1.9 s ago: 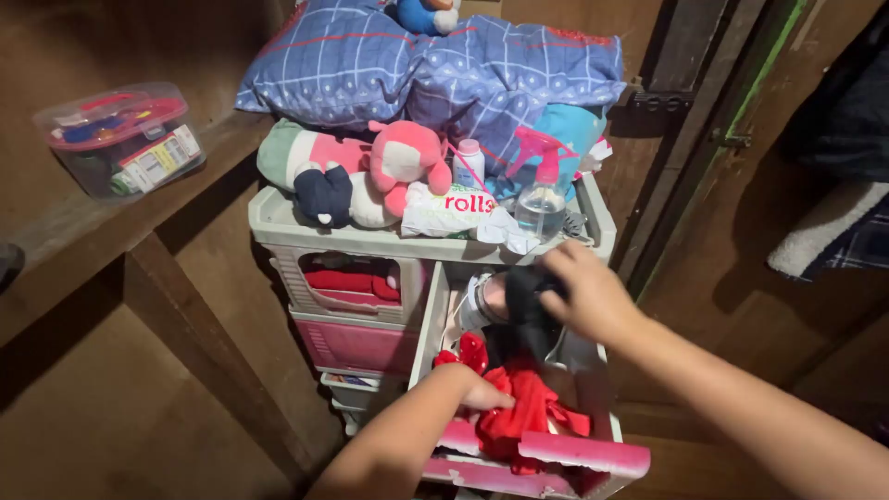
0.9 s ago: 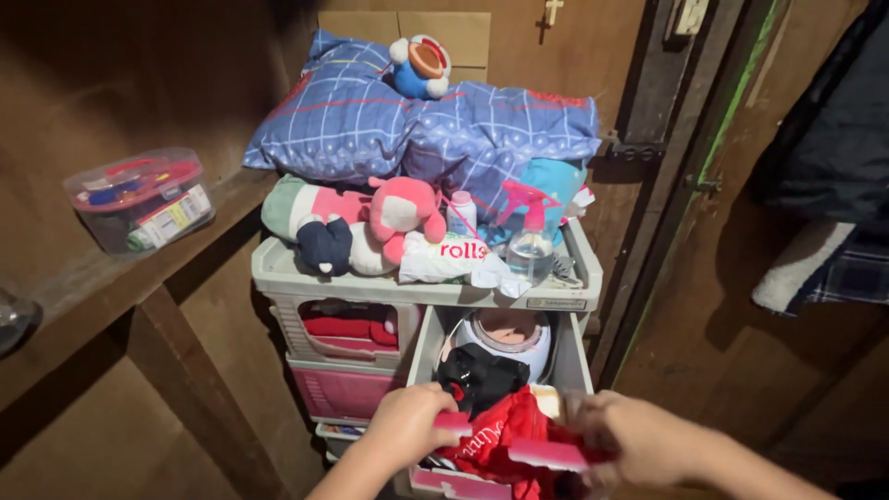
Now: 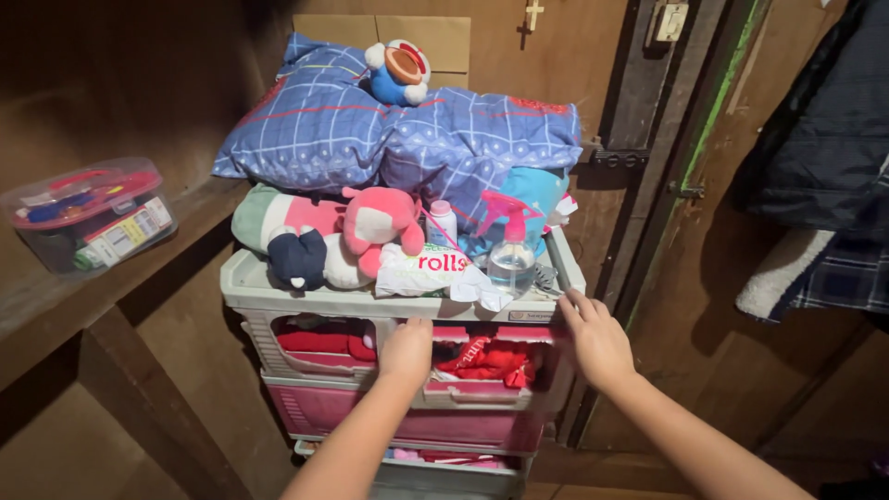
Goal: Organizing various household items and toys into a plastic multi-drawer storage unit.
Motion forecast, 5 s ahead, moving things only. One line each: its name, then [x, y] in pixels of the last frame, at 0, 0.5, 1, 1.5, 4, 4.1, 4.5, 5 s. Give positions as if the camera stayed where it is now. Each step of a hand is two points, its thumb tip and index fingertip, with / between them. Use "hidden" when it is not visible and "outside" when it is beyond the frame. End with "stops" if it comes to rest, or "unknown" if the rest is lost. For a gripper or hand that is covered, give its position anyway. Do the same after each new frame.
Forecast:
blue plaid pillow: [313, 122] [313, 122] [313, 122] [313, 122] hidden hidden [754, 335] outside
blue plaid pillow with turquoise end: [482, 153] [482, 153] [482, 153] [482, 153] hidden hidden outside outside
blue Doraemon plush: [397, 74] [397, 74] [397, 74] [382, 69] hidden hidden outside outside
left hand: [420, 344]/[424, 334] [415, 354]/[410, 325] [400, 319]/[343, 302] [401, 331]/[344, 312] [401, 311]/[360, 301] [408, 312]/[370, 312] [489, 349]/[510, 354] outside
right hand: [567, 337]/[563, 297] [553, 319]/[550, 292] [464, 150]/[474, 123] [385, 166]/[363, 98] unknown

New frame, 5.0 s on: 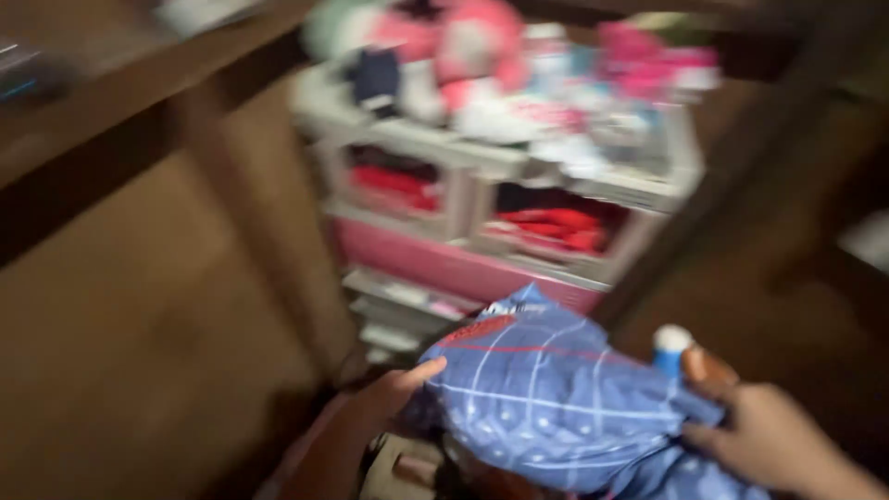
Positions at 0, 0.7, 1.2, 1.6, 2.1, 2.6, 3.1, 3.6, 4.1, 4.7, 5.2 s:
blue plaid pillow: [549, 396] outside outside outside outside hidden hidden hidden hidden hidden hidden
blue plaid pillow with turquoise end: [702, 479] [418, 481] hidden hidden hidden hidden hidden hidden hidden hidden hidden
blue Doraemon plush: [688, 361] [268, 485] outside outside outside [351, 252] [371, 124] [337, 59] [362, 38] [370, 30] [371, 33]
left hand: [436, 361]/[451, 382] outside outside outside [215, 482]/[294, 435] [347, 263]/[378, 251] [370, 140]/[385, 140] [356, 87]/[340, 74] [386, 64]/[331, 54] [393, 64]/[337, 56] [396, 65]/[339, 55]
right hand: [683, 425]/[683, 391] outside outside outside [363, 483]/[346, 492] [436, 280]/[433, 277] [490, 168]/[491, 168] [535, 26]/[534, 27] outside [451, 18]/outside [468, 17]/[478, 21]

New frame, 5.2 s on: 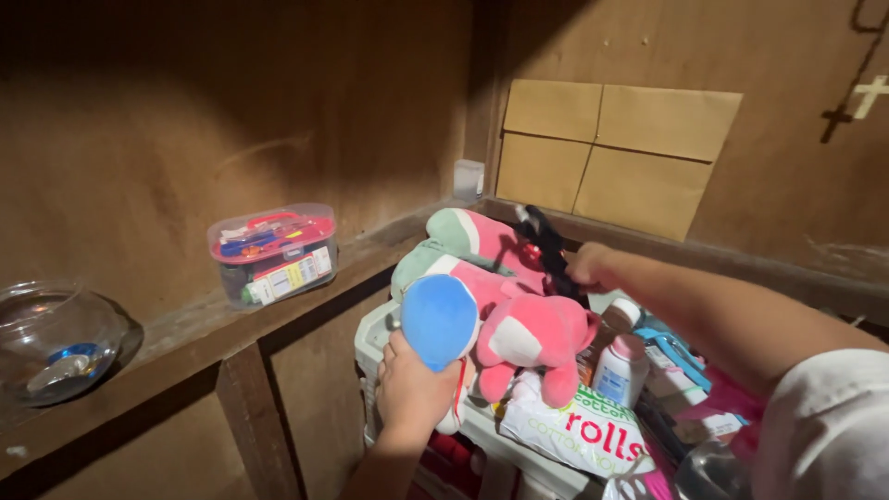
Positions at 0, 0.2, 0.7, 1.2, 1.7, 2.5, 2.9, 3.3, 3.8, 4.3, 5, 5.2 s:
blue Doraemon plush: [440, 336] [439, 333] [445, 339] [443, 339] [437, 337] [445, 337] [411, 343] [214, 490] outside outside [347, 358] [412, 312]
Minnie Mouse ears headband: [547, 253] [572, 236] [807, 238] [800, 327] [757, 335] stops
orange oil bottle with white cap: [607, 333] [607, 333] [607, 333] [607, 333] [596, 338] [612, 291] [565, 170] outside outside outside stops
round glass jar: [53, 344] [53, 344] [53, 344] [53, 344] [53, 344] [53, 344] [53, 344] [53, 344] [53, 344] [53, 344] [253, 228] [431, 190]
left hand: [464, 360]/[406, 334] [461, 358]/[403, 333] [469, 361]/[411, 336] [469, 363]/[410, 337] [461, 362]/[403, 337] [465, 362]/[412, 332] [433, 354]/[402, 336] outside/[240, 468] outside outside [352, 392]/[320, 341] [413, 343]/[396, 302]
right hand: [558, 278]/[569, 283] [585, 255]/[598, 258] [825, 286]/[858, 280] [665, 302]/[672, 299] [601, 315]/[601, 322] [609, 271]/[624, 273] [567, 139]/[581, 138] [48, 215]/[107, 161] outside outside [330, 185]/[336, 176] [473, 163]/[478, 153]

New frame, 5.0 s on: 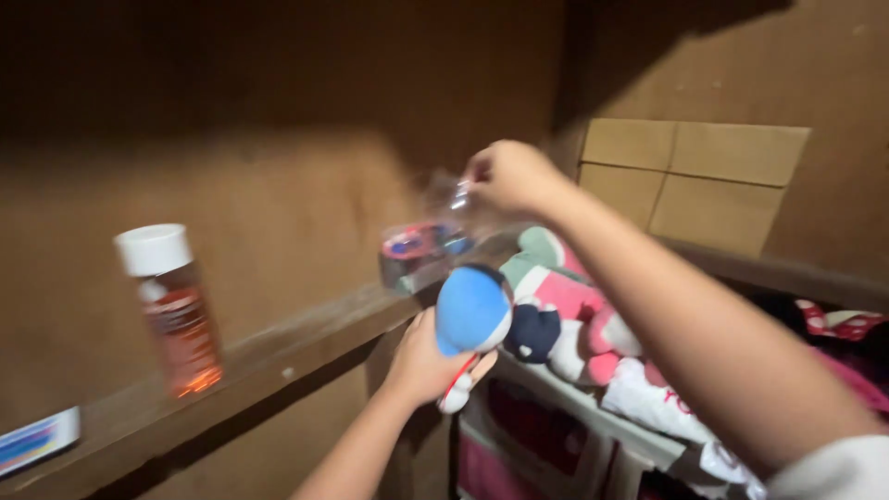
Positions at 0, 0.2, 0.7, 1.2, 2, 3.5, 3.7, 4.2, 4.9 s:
blue Doraemon plush: [472, 326] [515, 299] [518, 309] [515, 298] [505, 296] [509, 297] [508, 298] stops
round glass jar: [456, 212] [567, 190] [566, 188] [520, 186] [574, 203] [574, 203] [574, 203] [574, 203] [536, 253]
watermelon neck pillow: [556, 275] [556, 275] [556, 275] [556, 275] [556, 275] [673, 190] [676, 227] [639, 230] [639, 230]
left hand: [479, 352]/[449, 314] [518, 323]/[499, 292] [517, 327]/[483, 289] [513, 321]/[476, 286] [501, 318]/[467, 283] [508, 316]/[473, 282] [507, 316]/[473, 282] [501, 317]/[465, 284] [499, 319]/[462, 285]
right hand: [469, 193]/[472, 187] [572, 178]/[575, 170] [567, 192]/[564, 191] [539, 205]/[534, 199] [579, 214]/[592, 216] [728, 171]/[743, 137] [721, 197]/[729, 168] [578, 265]/[585, 260] [548, 277]/[545, 277]

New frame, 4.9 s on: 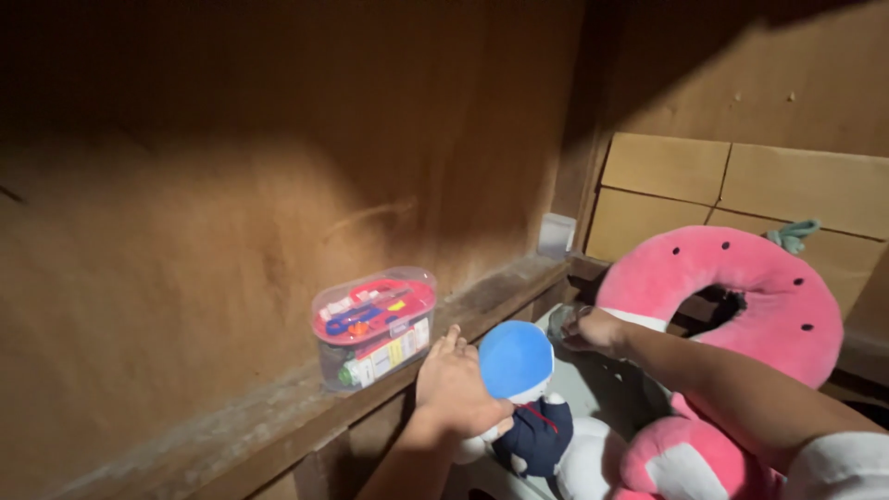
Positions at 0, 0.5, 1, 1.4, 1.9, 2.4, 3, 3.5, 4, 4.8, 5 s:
blue Doraemon plush: [513, 372] [515, 369] [518, 375] [521, 375] [531, 379] [540, 383] [555, 391] [714, 383] [612, 360] [773, 446] [773, 446]
round glass jar: [565, 325] [554, 302] [475, 277] [485, 270] stops
watermelon neck pillow: [720, 308] [720, 308] [720, 308] [720, 308] [703, 326] [685, 315] [699, 315] stops
pink bunny plush: [690, 462] [690, 462] [690, 462] [690, 462] [690, 462] [690, 462] [690, 462] [770, 379] [809, 391] [694, 345] [672, 379]
left hand: [506, 404]/[462, 345] [510, 400]/[465, 343] [513, 402]/[466, 342] [511, 402]/[468, 342] [507, 399]/[473, 348] [512, 403]/[475, 349] [522, 401]/[478, 340] [606, 365]/[553, 308] [577, 354]/[556, 347] [699, 348]/[606, 289] [659, 365]/[605, 318]
right hand: [564, 324]/[560, 323] [564, 259]/[557, 273] [484, 264]/[486, 275] [633, 249]/[640, 243] [767, 343]/[777, 354] [742, 317]/[765, 323] [703, 403]/[680, 357] [779, 335]/[787, 300] [883, 346]/[841, 341] [820, 441]/[802, 411] outside

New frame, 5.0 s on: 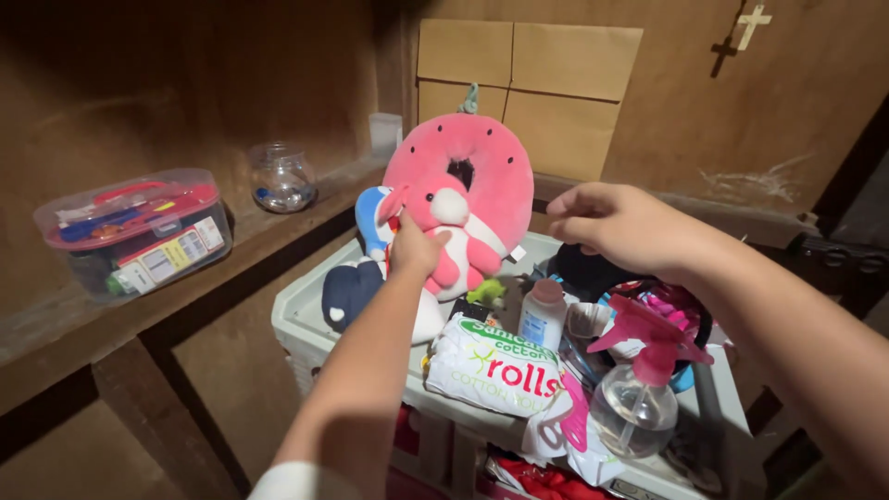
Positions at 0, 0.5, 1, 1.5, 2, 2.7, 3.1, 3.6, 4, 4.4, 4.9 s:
Minnie Mouse ears headband: [639, 278] [639, 278] [639, 278] [639, 278] [639, 257] [529, 176] [547, 195] [500, 200] stops
pink bunny plush: [447, 236] [429, 239] stops
white and navy plush: [375, 299] [384, 303] [339, 261] [377, 249] [379, 263] [376, 262] [377, 263] [373, 260] [378, 262] [377, 266] [375, 259]
white pack of cotton rolls: [496, 367] [496, 367] [496, 367] [496, 367] [496, 367] hidden hidden [472, 351] [470, 289] [451, 177] [446, 177]
left hand: [448, 232]/[403, 204] [363, 330]/[370, 271] [364, 281]/[307, 275] [399, 272]/[352, 264] [403, 299]/[342, 264] [376, 309]/[328, 270] [377, 306]/[328, 270] stops
right hand: [559, 232]/[552, 221] [585, 367]/[568, 351] [484, 394]/[482, 389] [713, 297]/[712, 297] [675, 292]/[695, 295] [549, 226]/[545, 235] [558, 235]/[566, 245] [490, 389]/[487, 314] [500, 285]/[496, 254] [462, 167]/[473, 154] [451, 328]/[465, 322]

